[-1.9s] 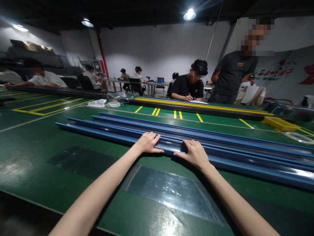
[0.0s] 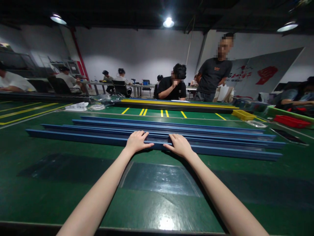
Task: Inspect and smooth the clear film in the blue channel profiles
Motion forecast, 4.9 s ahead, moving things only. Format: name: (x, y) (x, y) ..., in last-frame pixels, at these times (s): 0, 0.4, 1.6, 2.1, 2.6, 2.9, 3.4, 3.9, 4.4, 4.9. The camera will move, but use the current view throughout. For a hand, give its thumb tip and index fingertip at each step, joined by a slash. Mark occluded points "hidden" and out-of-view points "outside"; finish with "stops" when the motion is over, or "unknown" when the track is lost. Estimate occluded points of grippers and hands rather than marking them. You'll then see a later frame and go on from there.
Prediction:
long blue channel profile: (155, 143) (156, 143) (156, 144) (155, 145) (124, 144) (123, 144) (103, 146) (92, 145) stops
left hand: (153, 144)/(148, 134) (153, 144)/(148, 134) (153, 144)/(149, 134) (151, 145)/(147, 134) (128, 143)/(126, 133) (135, 136)/(133, 134) (158, 144)/(155, 140) (144, 136)/(143, 139) stops
right hand: (164, 145)/(169, 140) (164, 145)/(169, 138) (164, 145)/(169, 139) (187, 136)/(190, 141) (191, 136)/(193, 141) (193, 136)/(194, 142) (172, 141)/(175, 145) (189, 135)/(191, 141) (197, 135)/(197, 141) (176, 144)/(177, 145)

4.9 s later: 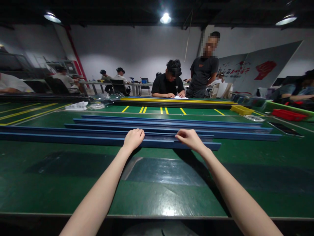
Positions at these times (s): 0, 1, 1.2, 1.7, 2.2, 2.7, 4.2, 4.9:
clear plastic film strip: (134, 168) (134, 168) (135, 165) (137, 159) (138, 150) (136, 143) stops
left hand: (143, 132)/(143, 134) (143, 132)/(143, 134) (143, 132)/(142, 134) (143, 134)/(143, 137) (155, 131)/(155, 139) (142, 134)/(134, 135) (140, 137)/(142, 133) (159, 143)/(159, 136)
right hand: (176, 138)/(177, 140) (174, 166)/(175, 162) (173, 155)/(174, 154) (180, 137)/(176, 137) (186, 131)/(182, 132) (192, 131)/(191, 132) (188, 132)/(191, 137) (182, 133)/(184, 138)

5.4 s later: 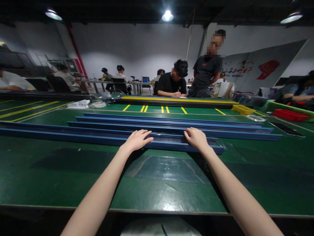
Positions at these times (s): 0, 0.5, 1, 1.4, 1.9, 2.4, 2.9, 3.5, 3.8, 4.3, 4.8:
left hand: (152, 138)/(151, 132) (140, 136)/(142, 131) (159, 141)/(159, 133) (147, 138)/(148, 132) (161, 140)/(163, 134) (153, 142)/(155, 134) (155, 138)/(155, 133) (149, 140)/(149, 133) (148, 137)/(147, 132) (156, 141)/(156, 134) (147, 136)/(147, 132)

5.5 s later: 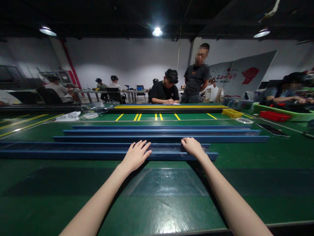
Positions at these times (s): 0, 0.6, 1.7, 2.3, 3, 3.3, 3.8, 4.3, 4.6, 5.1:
long blue channel profile: (87, 152) (92, 152) (98, 152) stops
left hand: (151, 152)/(151, 144) (150, 152)/(151, 144) (191, 161)/(190, 153) (190, 159)/(187, 152) (186, 156)/(185, 153) (186, 156)/(185, 153) (187, 156)/(185, 153) (187, 157)/(185, 154) (187, 156)/(185, 154) (187, 156)/(183, 155)
right hand: (183, 140)/(183, 145) (186, 139)/(186, 144) (212, 144)/(218, 151) (209, 147)/(212, 151) (209, 150)/(212, 153) (209, 151)/(212, 154) (208, 151)/(212, 154) (210, 153)/(212, 155) (210, 153)/(211, 155) (208, 152)/(212, 155)

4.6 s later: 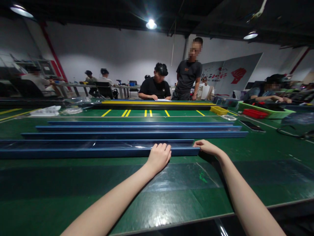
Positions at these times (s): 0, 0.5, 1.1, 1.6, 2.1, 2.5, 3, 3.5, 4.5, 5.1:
long blue channel profile: (72, 149) (71, 150) (70, 150) (70, 149) (69, 149) (70, 149) (69, 149) (75, 149) (80, 148) (81, 148)
clear plastic film strip: (106, 145) (106, 144) (105, 144) (105, 145) (105, 144) (106, 145) (106, 145) (113, 144) (118, 144) (119, 144)
left hand: (170, 152)/(169, 150) (171, 151)/(167, 151) (172, 152)/(167, 149) (172, 152)/(166, 150) (172, 151)/(167, 150) (172, 151)/(167, 149) (171, 151)/(167, 150) (171, 151)/(168, 143) (171, 151)/(164, 149) (171, 151)/(164, 149)
right hand: (194, 148)/(195, 150) (192, 147)/(196, 150) (191, 146)/(196, 150) (191, 146)/(195, 149) (194, 137)/(198, 144) (176, 141)/(179, 146) (175, 141)/(177, 146) (184, 139)/(187, 145) (190, 139)/(192, 145) (190, 139)/(192, 145)

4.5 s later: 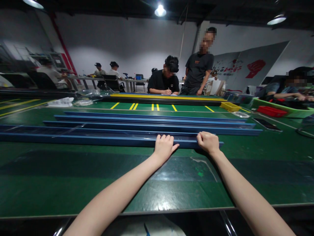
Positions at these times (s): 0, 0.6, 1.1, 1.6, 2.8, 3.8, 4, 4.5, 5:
long blue channel profile: (94, 136) (94, 137) (94, 137) (94, 137) (95, 137) (108, 138) stops
clear plastic film strip: (128, 135) (128, 135) (128, 135) (128, 136) (130, 135) (144, 137) stops
right hand: (198, 135)/(200, 140) (198, 134)/(200, 140) (198, 134)/(200, 140) (198, 134)/(200, 140) (181, 136)/(183, 140) (199, 135)/(201, 140) (200, 135)/(201, 141) (199, 134)/(201, 140) (187, 135)/(190, 139)

